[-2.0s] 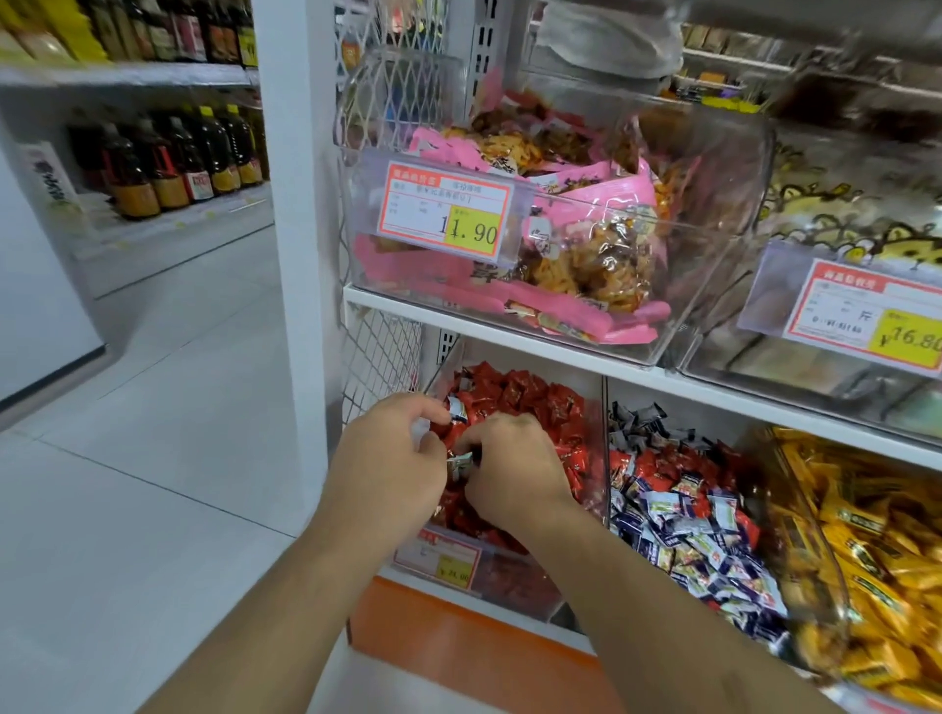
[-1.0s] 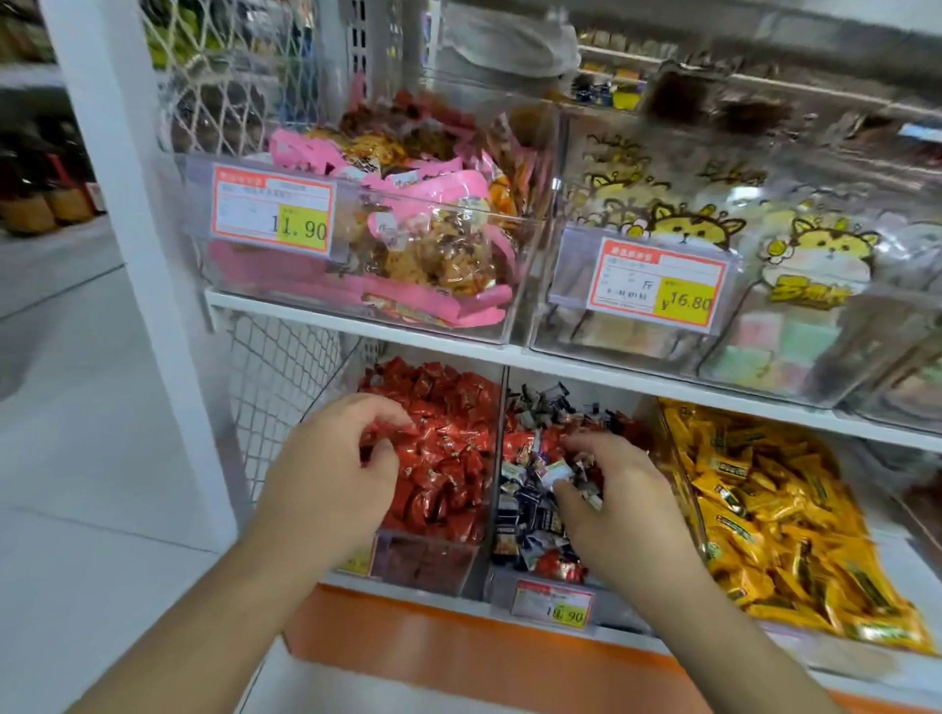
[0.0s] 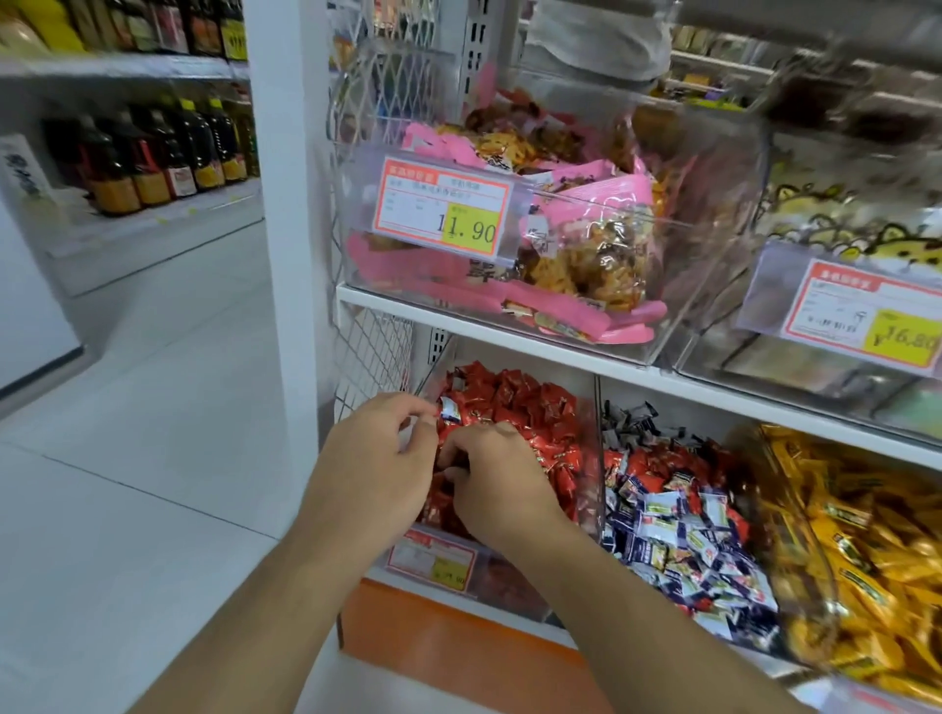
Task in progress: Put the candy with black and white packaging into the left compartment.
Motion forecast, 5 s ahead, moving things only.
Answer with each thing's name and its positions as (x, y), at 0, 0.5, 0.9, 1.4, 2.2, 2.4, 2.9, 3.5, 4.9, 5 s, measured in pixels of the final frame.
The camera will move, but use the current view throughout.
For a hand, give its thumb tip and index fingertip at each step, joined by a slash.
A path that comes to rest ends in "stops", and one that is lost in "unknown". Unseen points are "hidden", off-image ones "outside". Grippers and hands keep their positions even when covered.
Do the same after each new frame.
black and white candy: hidden (584, 448) (697, 503) hidden hidden hidden hidden hidden hidden hidden
black and white candy: (449, 409) (449, 409) (449, 409) (449, 409) (511, 424) (640, 469) (692, 508) hidden hidden hidden
black and white candy: hidden hidden hidden hidden hidden hidden hidden hidden (664, 474) (669, 500)
left hand: (424, 407)/(442, 399) (480, 430)/(499, 424) (482, 427)/(498, 404) (434, 424)/(443, 376) (453, 426)/(468, 408) (496, 449)/(521, 437) (499, 453)/(526, 431) (442, 426)/(445, 369) (509, 474)/(529, 433) (526, 484)/(546, 445)
right hand: (469, 471)/(446, 475) (611, 451)/(609, 462) (674, 497)/(665, 466) (487, 422)/(474, 395) (506, 420)/(499, 418) (629, 470)/(622, 457) (673, 514)/(671, 462) (465, 370)/(466, 369) (670, 474)/(675, 472) (681, 495)/(695, 460)

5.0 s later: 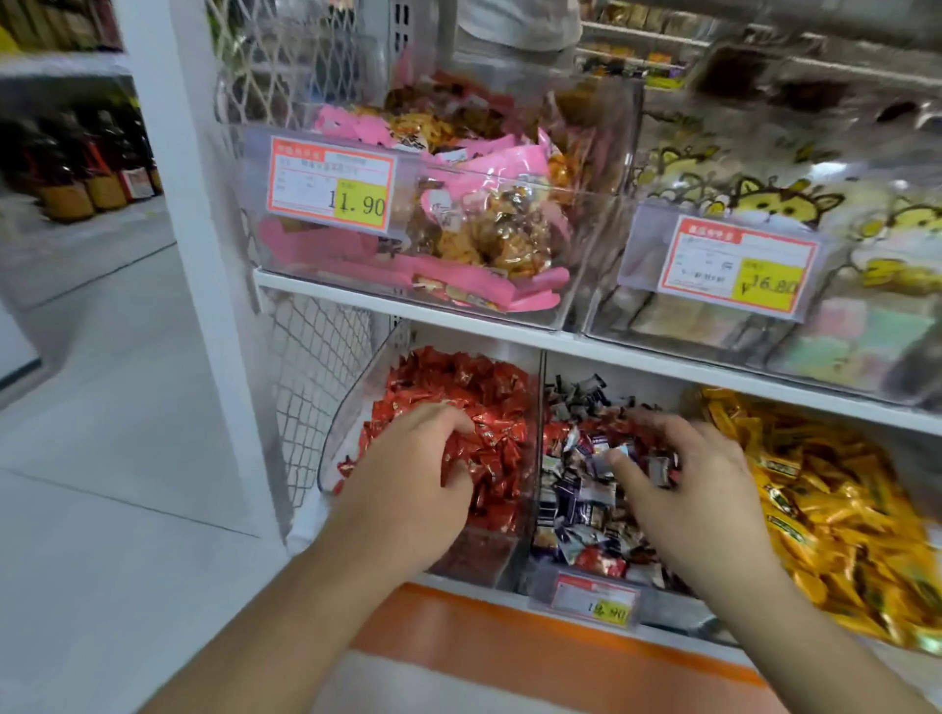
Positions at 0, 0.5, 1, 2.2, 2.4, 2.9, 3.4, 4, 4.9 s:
red wrapped candy: (599, 561) (599, 561) (599, 561) (599, 561) (599, 561) (599, 561) (609, 525) (573, 448) hidden
left hand: (463, 455)/(481, 417) (495, 492)/(505, 461) (447, 427)/(458, 416) (563, 444)/(575, 410) (573, 467)/(584, 431) (562, 480)/(579, 447) (556, 494)/(576, 483) (576, 464)/(577, 456) (596, 524)/(618, 502)
right hand: (611, 457)/(626, 424) (656, 486)/(655, 465) (623, 488)/(614, 479) (622, 511)/(610, 473) (591, 512)/(576, 479) (616, 527)/(593, 501) (603, 540)/(603, 522) (613, 509)/(604, 452) (652, 552)/(602, 511)

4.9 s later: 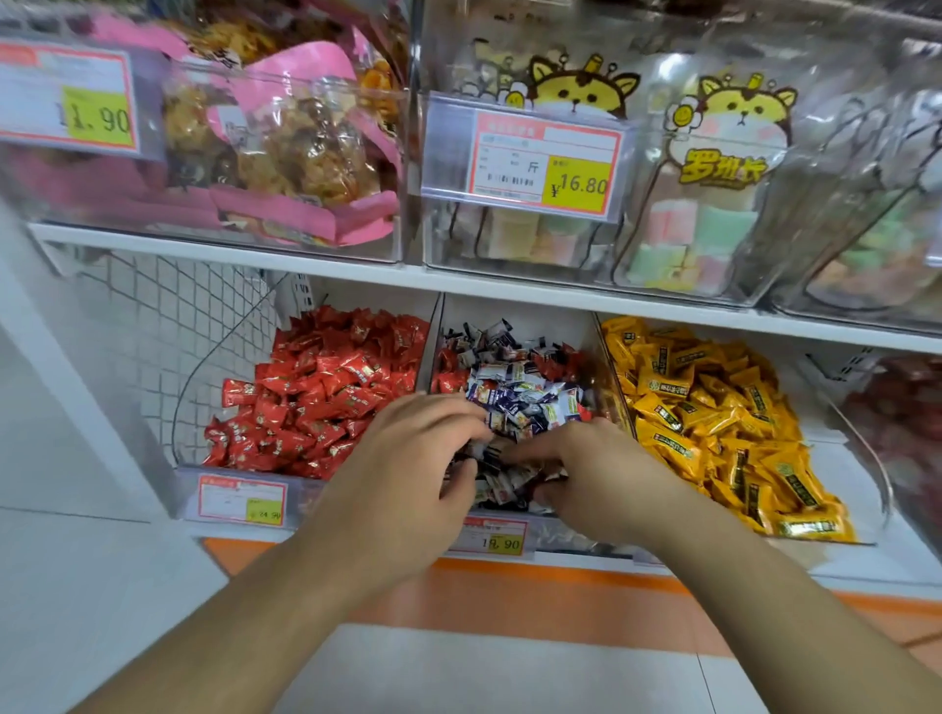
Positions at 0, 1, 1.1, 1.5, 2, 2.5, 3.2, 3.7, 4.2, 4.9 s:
red wrapped candy: hidden (540, 486) (540, 486) (535, 485) (545, 486) (407, 365) hidden hidden hidden hidden
red wrapped candy: (450, 381) (450, 381) (450, 381) (450, 381) (450, 381) (450, 381) (450, 381) (448, 384) (455, 384) (462, 364)
left hand: (471, 462)/(494, 437) (526, 477)/(557, 462) (528, 472)/(552, 455) (525, 479)/(548, 466) (549, 487)/(542, 474) (429, 367)/(421, 353) (425, 395)/(429, 338) stops
right hand: (542, 482)/(494, 449) (605, 461)/(579, 445) (611, 461)/(583, 449) (611, 461)/(583, 454) (614, 458)/(587, 454) (604, 453)/(575, 438) (482, 447)/(462, 405) (459, 371)/(455, 358) (453, 392)/(451, 364) (479, 354)/(472, 352)

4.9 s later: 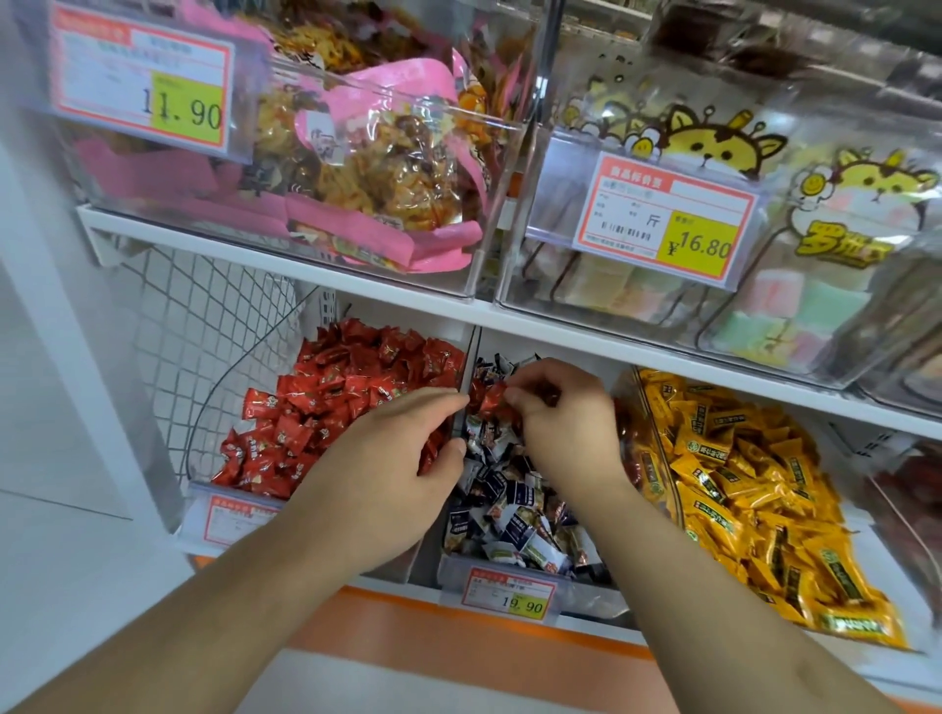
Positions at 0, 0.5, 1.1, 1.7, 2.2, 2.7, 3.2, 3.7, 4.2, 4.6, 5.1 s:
red wrapped candy: (496, 400) (485, 444) (387, 395) hidden hidden hidden hidden hidden hidden hidden hidden
red wrapped candy: hidden hidden hidden (481, 395) (484, 390) (507, 393) (500, 451) hidden hidden hidden hidden
left hand: (463, 433)/(472, 377) (498, 449)/(504, 435) (350, 400)/(380, 375) (472, 441)/(473, 371) (475, 442)/(481, 371) (473, 443)/(478, 376) (494, 468)/(505, 438) (484, 431)/(495, 383) (477, 439)/(489, 397) (477, 439)/(489, 399) (484, 442)/(491, 393)
right hand: (517, 392)/(511, 390) (517, 449)/(521, 444) (478, 369)/(467, 356) (476, 464)/(468, 433) (489, 407)/(490, 389) (490, 399)/(505, 393) (511, 438)/(508, 459) (534, 411)/(527, 398) (521, 419)/(529, 391) (527, 424)/(525, 423) (546, 388)/(542, 392)

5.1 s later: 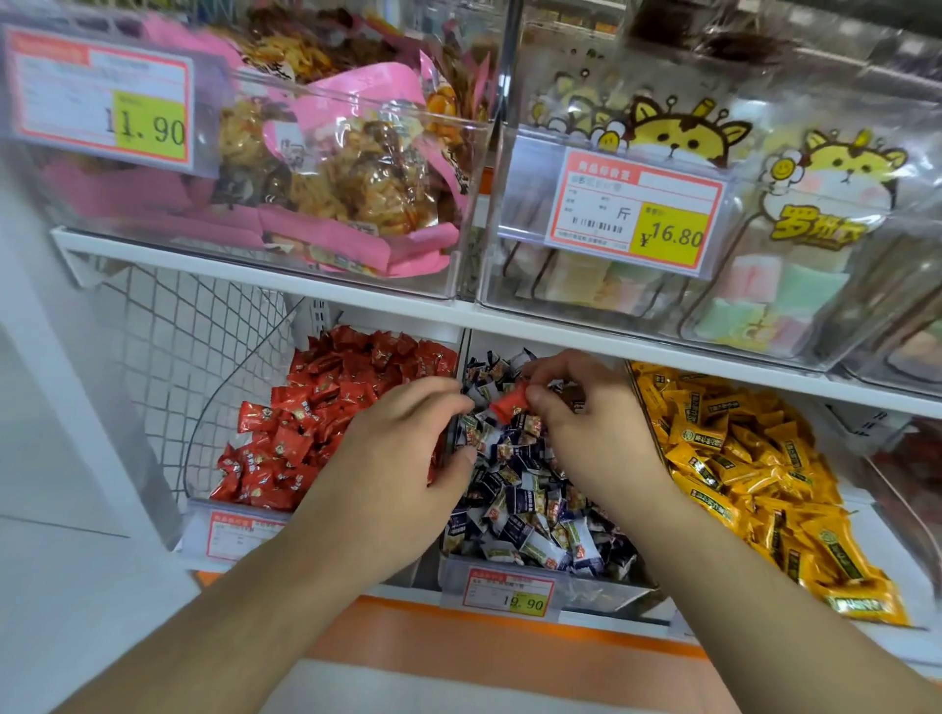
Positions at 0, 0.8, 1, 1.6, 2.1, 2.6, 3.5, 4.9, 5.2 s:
red wrapped candy: (509, 403) (353, 394) (360, 390) hidden hidden hidden hidden hidden hidden
left hand: (475, 443)/(481, 393) (356, 396)/(361, 373) (347, 400)/(360, 373) (592, 487)/(601, 439) (590, 481)/(595, 467) (610, 453)/(612, 447) (584, 446)/(621, 437) (494, 430)/(516, 404) (623, 476)/(625, 435)
right hand: (536, 385)/(532, 389) (471, 423)/(472, 416) (474, 415)/(471, 381) (671, 466)/(646, 434) (676, 462)/(655, 432) (679, 463)/(652, 434) (674, 469)/(649, 431) (662, 456)/(656, 418) (665, 457)/(657, 426)

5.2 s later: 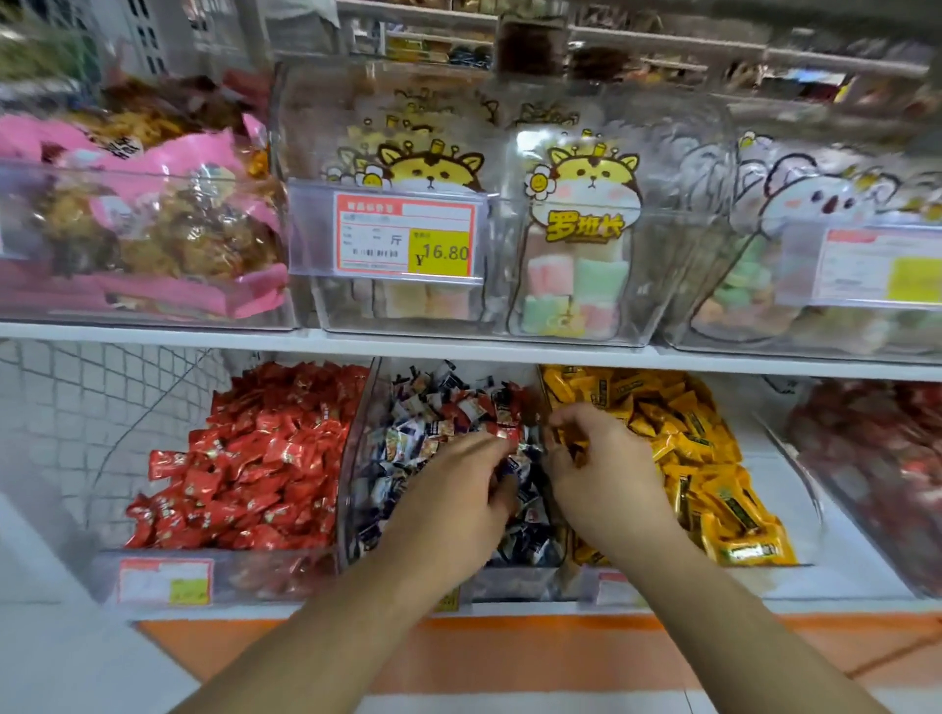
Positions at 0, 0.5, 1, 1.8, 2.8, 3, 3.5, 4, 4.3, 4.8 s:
red wrapped candy: (505, 433) (505, 433) (505, 433) (499, 453) (306, 410) hidden hidden hidden hidden hidden
red wrapped candy: hidden hidden hidden hidden (461, 439) (461, 439) (434, 449) (414, 433) (323, 436) hidden
left hand: (516, 468)/(520, 429) (494, 477)/(481, 493) (509, 452)/(499, 427) (511, 460)/(505, 451) (325, 411)/(320, 384) (348, 420)/(350, 380) (388, 460)/(385, 412) (397, 451)/(392, 406) (396, 450)/(396, 436) (361, 431)/(363, 381)
right hand: (559, 444)/(552, 417) (560, 448)/(558, 413) (560, 444)/(558, 411) (560, 444)/(557, 411) (509, 459)/(502, 422) (468, 442)/(466, 421) (462, 456)/(464, 451) (467, 427)/(460, 430) (416, 440)/(402, 432) (459, 420)/(450, 394)

